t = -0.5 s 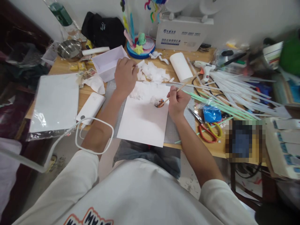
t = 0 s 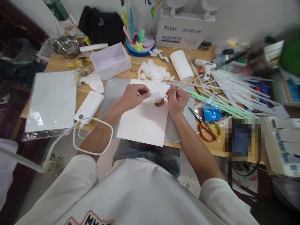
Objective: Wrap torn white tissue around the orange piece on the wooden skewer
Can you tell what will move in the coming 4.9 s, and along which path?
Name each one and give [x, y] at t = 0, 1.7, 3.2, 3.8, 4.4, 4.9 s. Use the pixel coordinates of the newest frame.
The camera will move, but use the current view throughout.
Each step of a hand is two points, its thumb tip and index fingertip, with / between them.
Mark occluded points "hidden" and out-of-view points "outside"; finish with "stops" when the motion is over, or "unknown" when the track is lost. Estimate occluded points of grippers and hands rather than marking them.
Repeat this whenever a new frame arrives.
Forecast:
wooden skewer: [177, 89] [178, 89] [175, 94] [162, 93] [177, 92] [176, 90]
torn white tissue piece: hidden [136, 67] [156, 100] [153, 98] [155, 100] [157, 100]
left hand: [149, 95]/[149, 96] [135, 67]/[135, 68] [155, 101]/[154, 103] [152, 98]/[152, 101] [152, 106]/[154, 98] [156, 107]/[153, 104]
right hand: [172, 85]/[166, 95] [172, 84]/[165, 94] [164, 92]/[164, 103] [154, 94]/[159, 103] [173, 86]/[167, 99] [171, 85]/[165, 96]

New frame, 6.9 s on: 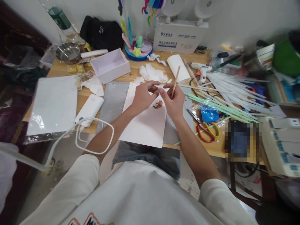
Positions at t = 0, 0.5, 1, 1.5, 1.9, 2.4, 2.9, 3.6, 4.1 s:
wooden skewer: [175, 83] [173, 84] [173, 88] [174, 92] [173, 93] [174, 95] [172, 96] [170, 93] [174, 93]
torn white tissue piece: [160, 88] [160, 91] [150, 117] [155, 102] stops
left hand: [158, 92]/[161, 86] [157, 95]/[159, 90] [148, 114]/[152, 116] [149, 111]/[153, 112] [154, 107]/[156, 107] [152, 105]/[155, 106] [153, 103]/[155, 105] [150, 109]/[154, 103] [152, 108]/[154, 104]

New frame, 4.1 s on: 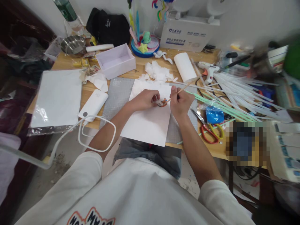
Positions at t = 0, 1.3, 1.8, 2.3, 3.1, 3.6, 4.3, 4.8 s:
wooden skewer: [180, 91] [178, 93] [177, 92] [181, 92] [180, 93] [179, 92] [180, 91] [187, 78]
torn white tissue piece: hidden hidden hidden hidden hidden [144, 77] [143, 74] [166, 86]
left hand: [155, 106]/[158, 102] [156, 104]/[157, 102] [156, 105]/[157, 102] [156, 105]/[159, 101] [155, 102]/[157, 104] [139, 78]/[143, 78] [141, 72]/[141, 73] [168, 90]/[166, 84]
right hand: [172, 86]/[171, 100] [167, 90]/[171, 103] [165, 89]/[168, 101] [175, 86]/[172, 99] [170, 88]/[169, 101] [171, 87]/[169, 100] [171, 88]/[169, 100] [178, 82]/[171, 87]

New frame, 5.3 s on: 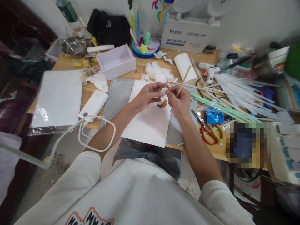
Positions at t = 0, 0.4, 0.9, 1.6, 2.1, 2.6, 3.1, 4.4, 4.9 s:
wooden skewer: [183, 83] [183, 84] [180, 85] [180, 84] [178, 92] [179, 91] [181, 93] [175, 97] [175, 97]
torn white tissue piece: [164, 91] [164, 93] [163, 93] [163, 93] [155, 109] [160, 101] [160, 101] [159, 98] [159, 99]
left hand: [165, 95]/[167, 88] [164, 97]/[166, 94] [166, 97]/[159, 94] [163, 97]/[164, 89] [154, 112]/[158, 106] [157, 108]/[159, 102] [160, 107]/[160, 100] [157, 103]/[159, 98] [156, 102]/[158, 99]
right hand: [165, 89]/[167, 93] [166, 91]/[167, 94] [163, 93]/[166, 97] [164, 93]/[167, 97] [177, 85]/[170, 97] [172, 87]/[168, 97] [170, 91]/[169, 103] [163, 96]/[167, 105] [162, 96]/[163, 104]

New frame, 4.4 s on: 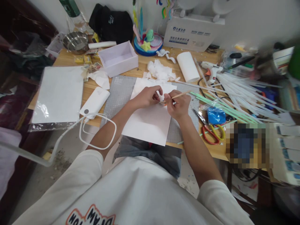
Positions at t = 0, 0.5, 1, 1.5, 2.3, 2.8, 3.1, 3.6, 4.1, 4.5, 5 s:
wooden skewer: [177, 96] [177, 95] [181, 92] [185, 93] [187, 92] [187, 93] [186, 92] [186, 92] [187, 80] [189, 81] [189, 85]
torn white tissue piece: hidden hidden hidden hidden [147, 75] [146, 73] [146, 75] [164, 79] [170, 86] [170, 88] [168, 86]
left hand: [159, 102]/[161, 97] [158, 101]/[160, 97] [155, 105]/[161, 100] [156, 105]/[161, 100] [146, 76]/[142, 75] [143, 74]/[144, 72] [145, 79]/[143, 80] [163, 74]/[158, 78] [171, 84]/[165, 88] [172, 85]/[166, 88] [167, 87]/[164, 88]
right hand: [165, 95]/[169, 104] [165, 94]/[165, 103] [173, 87]/[170, 100] [181, 87]/[173, 98] [181, 86]/[174, 100] [181, 87]/[174, 99] [180, 87]/[173, 100] [194, 81]/[181, 92] [173, 83]/[172, 83] [172, 86]/[173, 89] [187, 77]/[176, 87]

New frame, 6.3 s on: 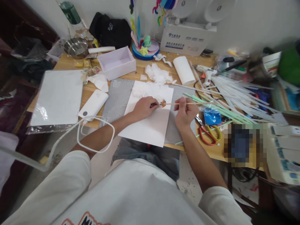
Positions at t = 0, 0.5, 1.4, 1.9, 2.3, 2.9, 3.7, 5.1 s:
wooden skewer: [183, 104] [180, 110] [176, 88] [185, 98] [188, 95] [183, 97] [182, 96] [181, 101]
torn white tissue piece: [144, 77] [144, 77] [144, 77] [144, 77] [144, 77] [153, 88] [155, 93] [159, 103]
left hand: [158, 107]/[158, 107] [158, 107]/[159, 106] [152, 108]/[155, 105] [147, 93]/[150, 92] [141, 78]/[143, 81] [154, 88]/[151, 86] [157, 94]/[154, 93] [158, 105]/[159, 106]
right hand: [182, 98]/[174, 105] [170, 104]/[166, 111] [165, 87]/[167, 99] [184, 90]/[175, 100] [182, 91]/[175, 101] [176, 93]/[170, 103] [176, 92]/[170, 102] [172, 97]/[170, 106]

